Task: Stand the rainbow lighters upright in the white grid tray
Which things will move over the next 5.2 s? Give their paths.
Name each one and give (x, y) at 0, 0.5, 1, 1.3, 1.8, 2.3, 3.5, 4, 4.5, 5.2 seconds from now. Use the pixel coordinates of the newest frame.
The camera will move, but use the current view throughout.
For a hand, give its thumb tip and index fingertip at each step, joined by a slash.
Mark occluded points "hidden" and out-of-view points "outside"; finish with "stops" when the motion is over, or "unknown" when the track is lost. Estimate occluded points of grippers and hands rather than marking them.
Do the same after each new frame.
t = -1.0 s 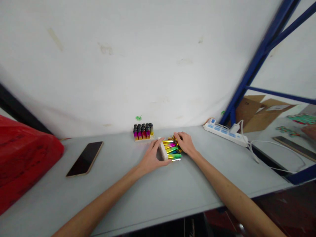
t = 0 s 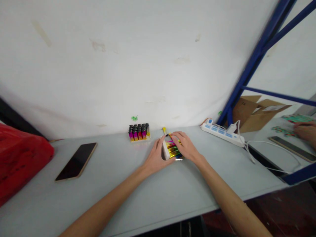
white grid tray: (165, 150) (165, 152) (164, 153) (166, 152) (162, 152) (156, 150) (125, 138) stops
white grid tray: (140, 140) (140, 140) (140, 140) (140, 140) (140, 140) (140, 140) (145, 148) (157, 145) stops
bunch of rainbow lighters: (174, 150) (175, 152) (181, 155) (191, 151) (190, 152) (190, 151) (186, 159) stops
bunch of rainbow lighters: (139, 132) (139, 132) (139, 132) (139, 132) (139, 132) (139, 132) (147, 140) (163, 140) (165, 147) (169, 146)
left hand: (174, 158)/(167, 136) (170, 161)/(169, 139) (173, 167)/(167, 140) (173, 160)/(167, 139) (172, 165)/(165, 139) (166, 163)/(160, 138) (133, 141)/(127, 134) (164, 154)/(155, 131) (163, 154)/(155, 129) (164, 156)/(158, 131)
right hand: (173, 138)/(169, 136) (172, 141)/(170, 142) (170, 146)/(168, 143) (166, 148)/(162, 146) (164, 151)/(163, 146) (162, 156)/(161, 151) (138, 133)/(150, 131) (160, 131)/(165, 133) (156, 134)/(157, 135) (174, 135)/(174, 138)

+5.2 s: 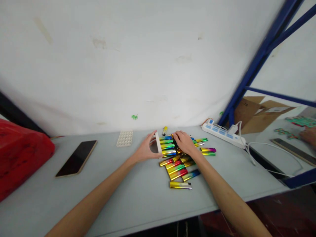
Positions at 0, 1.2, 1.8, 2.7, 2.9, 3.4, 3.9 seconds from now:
white grid tray: (125, 138) (125, 138) (125, 138) (125, 138) (125, 138) (128, 151) (132, 165)
white grid tray: (158, 143) (159, 143) (158, 146) (146, 141) (145, 136) (142, 135) (142, 135)
bunch of rainbow lighters: (168, 145) (178, 144) (178, 144) (182, 144) (184, 144) (182, 145) hidden
left hand: (163, 156)/(158, 131) (164, 156)/(158, 131) (161, 155)/(160, 134) (150, 147)/(148, 130) (145, 141)/(142, 129) (135, 141)/(131, 133) (126, 176)/(131, 165)
right hand: (174, 134)/(174, 138) (162, 141)/(161, 141) (163, 143)/(163, 141) (160, 147)/(159, 144) (162, 144)/(160, 141) (177, 134)/(177, 134) (170, 131)/(164, 130)

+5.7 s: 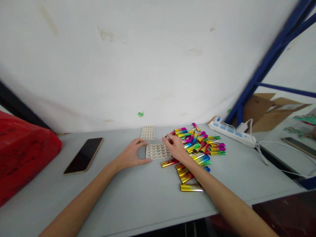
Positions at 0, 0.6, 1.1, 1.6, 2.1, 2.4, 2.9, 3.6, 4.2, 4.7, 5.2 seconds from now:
white grid tray: (159, 151) (150, 154) stops
silver and gold lighter: (167, 138) (155, 141) (149, 142) stops
red and gold lighter: hidden hidden hidden hidden (168, 136) (167, 133) (168, 135) (166, 139) (160, 139) (157, 143) (150, 142)
right hand: (162, 138)/(168, 145) (154, 141)/(157, 145) (149, 143)/(152, 145) (169, 133)/(165, 132) (170, 136)/(167, 135) (169, 134)/(167, 133) (165, 129)/(166, 136) (160, 136)/(167, 145) (155, 139)/(158, 144) (152, 145)/(155, 147) (146, 146)/(152, 144)

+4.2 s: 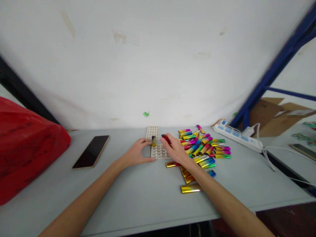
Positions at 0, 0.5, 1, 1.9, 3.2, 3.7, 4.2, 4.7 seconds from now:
red and gold lighter: (165, 139) (162, 142) (155, 142) stops
blue and gold lighter: hidden hidden hidden hidden (171, 136) (171, 141) (163, 144) (157, 144)
right hand: (161, 139)/(163, 144) (156, 144)/(160, 147) (151, 146)/(156, 144) (181, 135)/(182, 134) (165, 135)/(168, 142) (165, 139)/(170, 146) (157, 144)/(162, 149) (152, 149)/(157, 147)

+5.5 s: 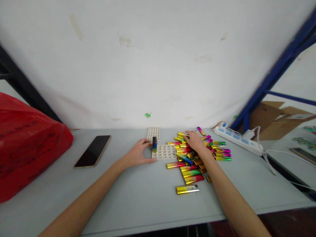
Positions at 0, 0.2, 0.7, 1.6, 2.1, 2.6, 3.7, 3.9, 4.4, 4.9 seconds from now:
silver and gold lighter: (183, 134) (184, 135) (180, 131) (170, 141) (169, 142) (168, 143) (156, 150) stops
right hand: (185, 135)/(185, 133) (185, 135)/(185, 135) (180, 129)/(179, 130) (166, 140)/(173, 147) (163, 141)/(171, 149) (163, 143)/(169, 149) (152, 152)/(156, 151) (154, 149)/(160, 151) (182, 140)/(182, 138) (183, 135)/(182, 133)

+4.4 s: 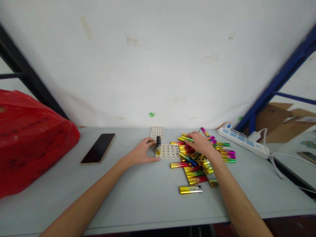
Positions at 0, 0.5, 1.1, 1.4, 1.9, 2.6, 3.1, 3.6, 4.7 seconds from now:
green and gold lighter: (187, 138) (188, 135) (176, 137) (177, 136) (176, 142) (166, 150) (158, 150) (159, 152) (156, 151)
red and gold lighter: (178, 165) (178, 165) (178, 165) (178, 165) (178, 165) (178, 165) (177, 164) (176, 164) (175, 142)
right hand: (186, 140)/(186, 138) (187, 135)/(186, 134) (173, 136)/(174, 136) (172, 135)/(174, 138) (170, 140)/(177, 148) (162, 147)/(169, 154) (155, 155)/(163, 156) (177, 169)/(178, 164) (171, 136)/(171, 144)

